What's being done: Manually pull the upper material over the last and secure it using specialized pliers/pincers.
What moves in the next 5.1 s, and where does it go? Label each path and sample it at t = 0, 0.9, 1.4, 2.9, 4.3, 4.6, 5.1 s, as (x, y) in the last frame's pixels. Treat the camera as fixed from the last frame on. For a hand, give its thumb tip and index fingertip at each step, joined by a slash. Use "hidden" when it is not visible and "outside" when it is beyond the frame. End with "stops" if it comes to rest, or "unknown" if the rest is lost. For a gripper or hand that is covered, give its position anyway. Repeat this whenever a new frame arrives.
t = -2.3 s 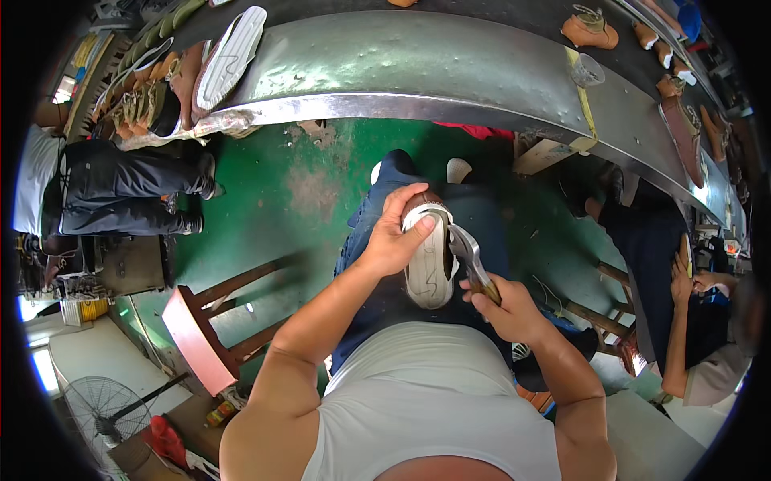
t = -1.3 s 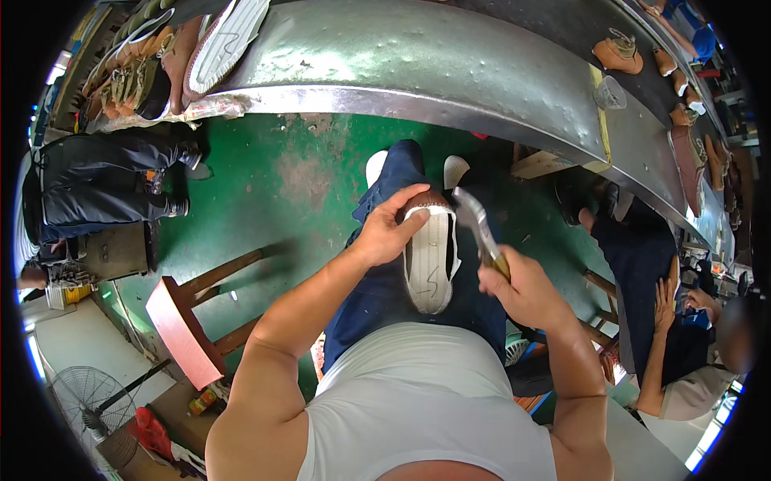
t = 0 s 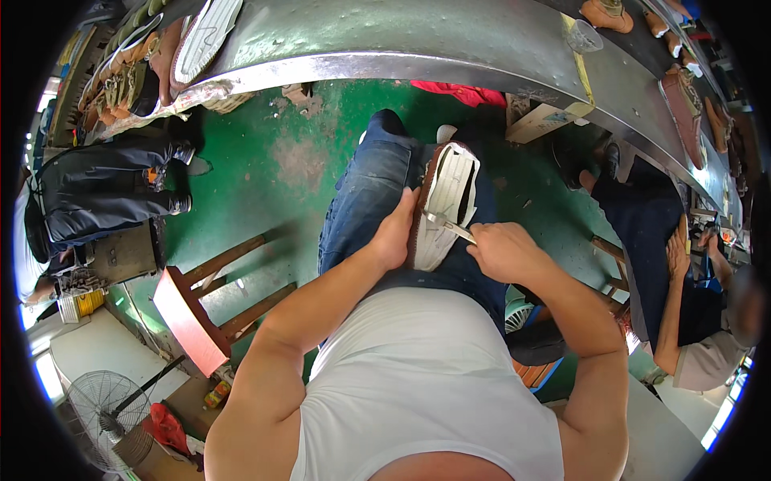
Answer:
metal lasting pliers: (455, 228) (459, 176) (506, 208) (477, 192) (491, 208) (456, 231) (464, 249)
brown shoe with white insole: (443, 204) (441, 193) (442, 177) (448, 201) (440, 209) (437, 209) (445, 207)
left hand: (422, 199)/(430, 191) (441, 219)/(444, 176) (412, 207)/(412, 140) (425, 167)/(426, 171) (459, 186)/(443, 175) (455, 190)/(441, 183) (447, 213)/(429, 177)
right hand: (477, 256)/(481, 246) (464, 193)/(477, 195) (490, 238)/(489, 223) (493, 214)/(503, 213) (502, 228)/(503, 232) (475, 249)/(474, 231) (483, 269)/(487, 259)

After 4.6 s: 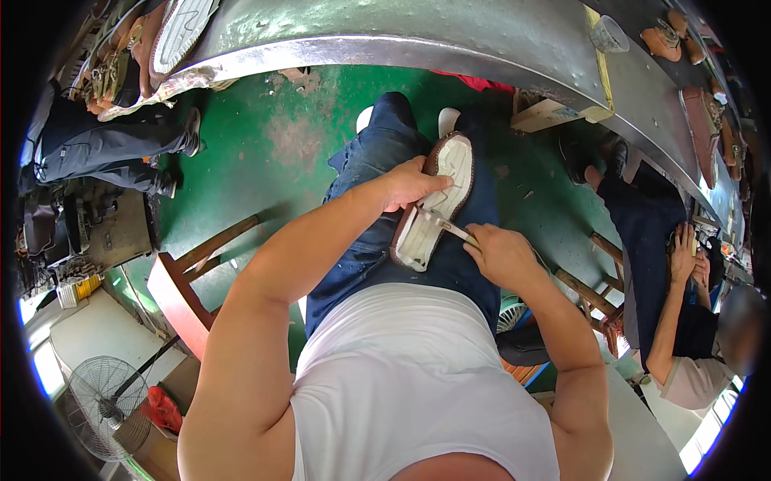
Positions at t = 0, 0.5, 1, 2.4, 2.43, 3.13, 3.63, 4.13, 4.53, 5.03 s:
metal lasting pliers: (452, 228) (459, 248) (484, 252) (489, 174) (490, 180) (503, 180) (500, 203) (503, 209) (495, 207) (502, 216)
brown shoe with white insole: (432, 204) (441, 203) (440, 205) outside stops
brown shoe with white insole: (179, 36) (179, 36) (179, 36) (179, 36) (179, 36) (179, 36) (198, 5) (158, 19) (411, 186) (437, 195)
brown shoe with white insole marked S: hidden hidden hidden outside outside outside (238, 1) stops
left hand: (453, 185)/(438, 174) (443, 210)/(425, 169) (430, 240)/(409, 191) outside outside outside (200, 30)/(165, 33) (170, 50)/(139, 51) (403, 205)/(383, 164) (459, 161)/(452, 121)
right hand: (470, 250)/(471, 230) (477, 270)/(482, 260) (490, 282)/(493, 288) (497, 169)/(478, 186) (496, 170)/(478, 185) (508, 183)/(487, 199) (507, 210)/(488, 222) (506, 215)/(488, 222) (501, 213)/(483, 222) (488, 248)/(485, 235)

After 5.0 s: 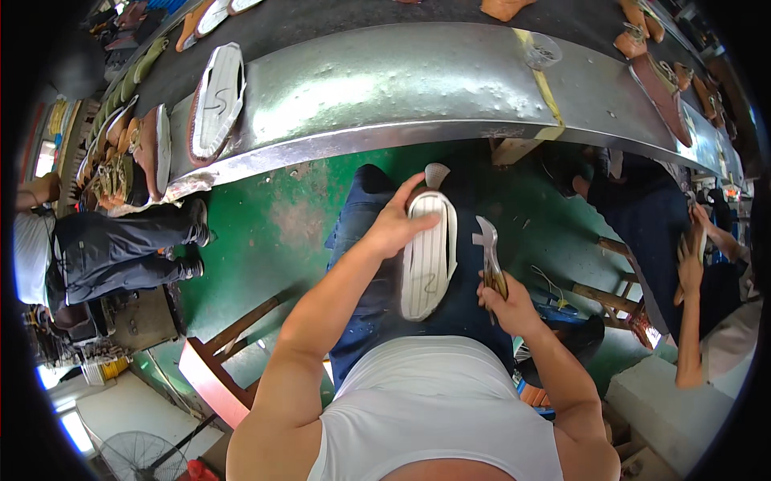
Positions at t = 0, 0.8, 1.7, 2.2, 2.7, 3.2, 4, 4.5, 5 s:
metal lasting pliers: (490, 255) (419, 252) (438, 232) (445, 247) (466, 278) (439, 289) (466, 264) (452, 240) (508, 249)
brown shoe with white insole: (428, 253) (393, 274) (404, 272) (411, 266) (433, 262) (430, 258) (438, 253) (434, 252) (414, 237)
left hand: (438, 217)/(426, 182) (375, 236)/(373, 208) (389, 238)/(387, 209) (395, 271)/(379, 230) (416, 303)/(407, 253) (393, 257)/(412, 249) (423, 270)/(422, 241) (423, 288)/(421, 249) (419, 245)/(401, 189)
right hand: (484, 288)/(480, 276) (430, 282)/(429, 281) (449, 275)/(449, 270) (432, 278)/(442, 279) (479, 303)/(481, 282) (459, 307)/(463, 296) (482, 280)/(481, 266) (462, 260)/(472, 255) (495, 276)/(494, 263)

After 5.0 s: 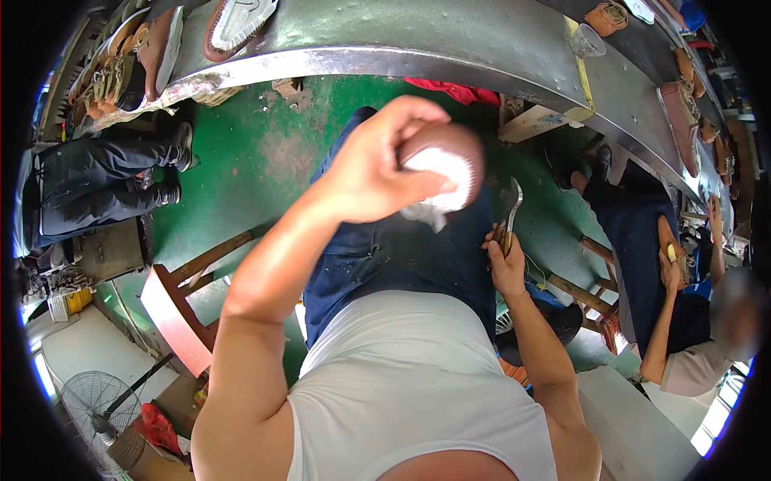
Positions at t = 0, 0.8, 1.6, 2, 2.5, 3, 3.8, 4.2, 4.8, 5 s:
metal lasting pliers: (510, 216) (470, 219) (452, 224) (477, 176) (447, 239) (452, 250) (483, 255) (475, 214) (481, 191) (480, 177)
brown shoe with white insole: (438, 172) (443, 215) (432, 206) (433, 212) (431, 214) (432, 212) (434, 214) (427, 214) outside outside
left hand: (446, 179)/(439, 118) (425, 204)/(421, 208) (427, 181)/(433, 180) (440, 191)/(437, 186) (444, 198)/(440, 197) (434, 216)/(437, 192) (428, 248)/(404, 207) (414, 244)/(407, 202) outside outside
right hand: (492, 240)/(492, 228) (479, 241)/(479, 246) (454, 239)/(447, 249) (483, 198)/(478, 208) (475, 260)/(471, 230) (462, 271)/(463, 259) (495, 273)/(486, 275) (475, 226)/(470, 238) (490, 202)/(472, 215) (489, 182)/(469, 195)

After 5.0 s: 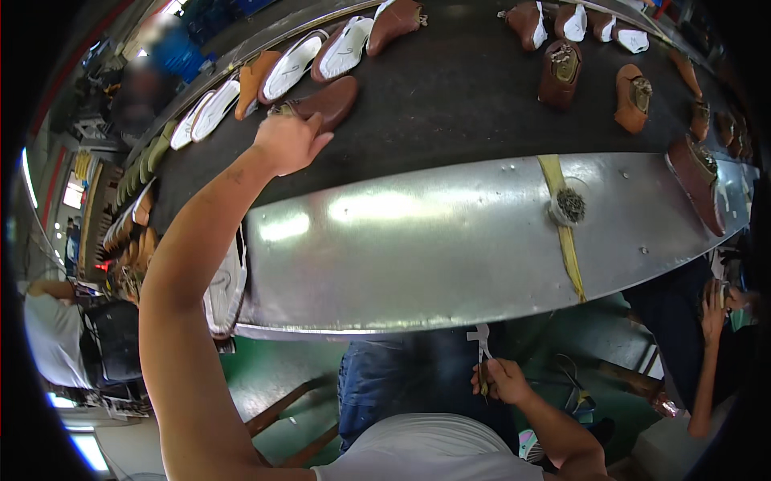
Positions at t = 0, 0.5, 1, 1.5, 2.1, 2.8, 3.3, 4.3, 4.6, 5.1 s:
metal lasting pliers: (482, 354) (483, 361) (485, 367) (492, 372) (485, 382) (466, 366) (447, 423) (426, 410) (428, 409) (431, 404)
brown shoe with white insole: (319, 107) (294, 128) stops
brown shoe with looped lace: (395, 24) (395, 18) (298, 108) (277, 264) stops
brown shoe with white insole: (167, 283) (167, 283) (167, 283) (159, 276) (278, 371) (433, 412) (397, 422) (400, 421) (402, 419) (408, 414)
left hand: (322, 134)/(321, 108) (390, 41)/(360, 35) (270, 157)/(279, 146) (192, 282)/(160, 280) (293, 417)/(273, 380) (456, 387)/(456, 355) (382, 409)/(385, 382) (382, 399)/(382, 372) (385, 400)/(388, 375) (388, 403)/(382, 373)
right hand: (489, 360)/(474, 372) (475, 356)/(465, 364) (493, 374)/(477, 385) (501, 378)/(486, 387) (480, 399)/(479, 396) (467, 390)/(474, 369) (448, 448)/(448, 430) (425, 429)/(430, 423) (440, 429)/(447, 417) (428, 421)/(444, 416)

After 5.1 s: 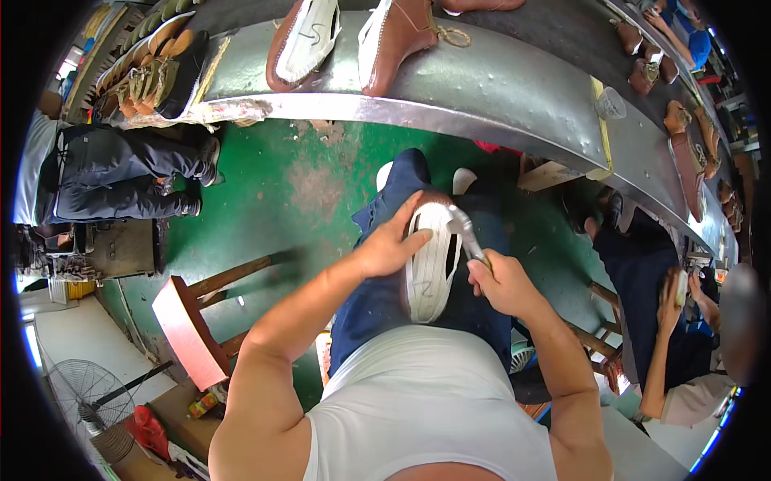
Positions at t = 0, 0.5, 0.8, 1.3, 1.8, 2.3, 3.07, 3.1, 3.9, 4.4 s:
metal lasting pliers: (470, 240) (491, 268) (491, 287) (458, 278) (480, 256) (482, 247) (499, 272) (499, 276) (482, 259) (490, 246)
brown shoe with white insole: (431, 259) (452, 259) (460, 256) (447, 247) (457, 250) (460, 256) (456, 249) (456, 251) (459, 254) (462, 254)
left hand: (425, 230)/(421, 200) (429, 275)/(444, 229) (432, 283)/(437, 235) (422, 232)/(430, 232) (443, 253)/(450, 221) (444, 293)/(428, 240) (442, 200)/(460, 216) (442, 205)/(458, 218) (461, 259)/(437, 222) (456, 241)/(445, 224)
right hand: (466, 257)/(475, 263) (477, 278)/(483, 266) (498, 306)/(503, 285) (467, 299)/(472, 288) (486, 278)/(488, 276) (488, 264)/(492, 263) (509, 297)/(507, 281) (508, 298)/(507, 278) (493, 285)/(490, 281) (501, 274)/(508, 274)

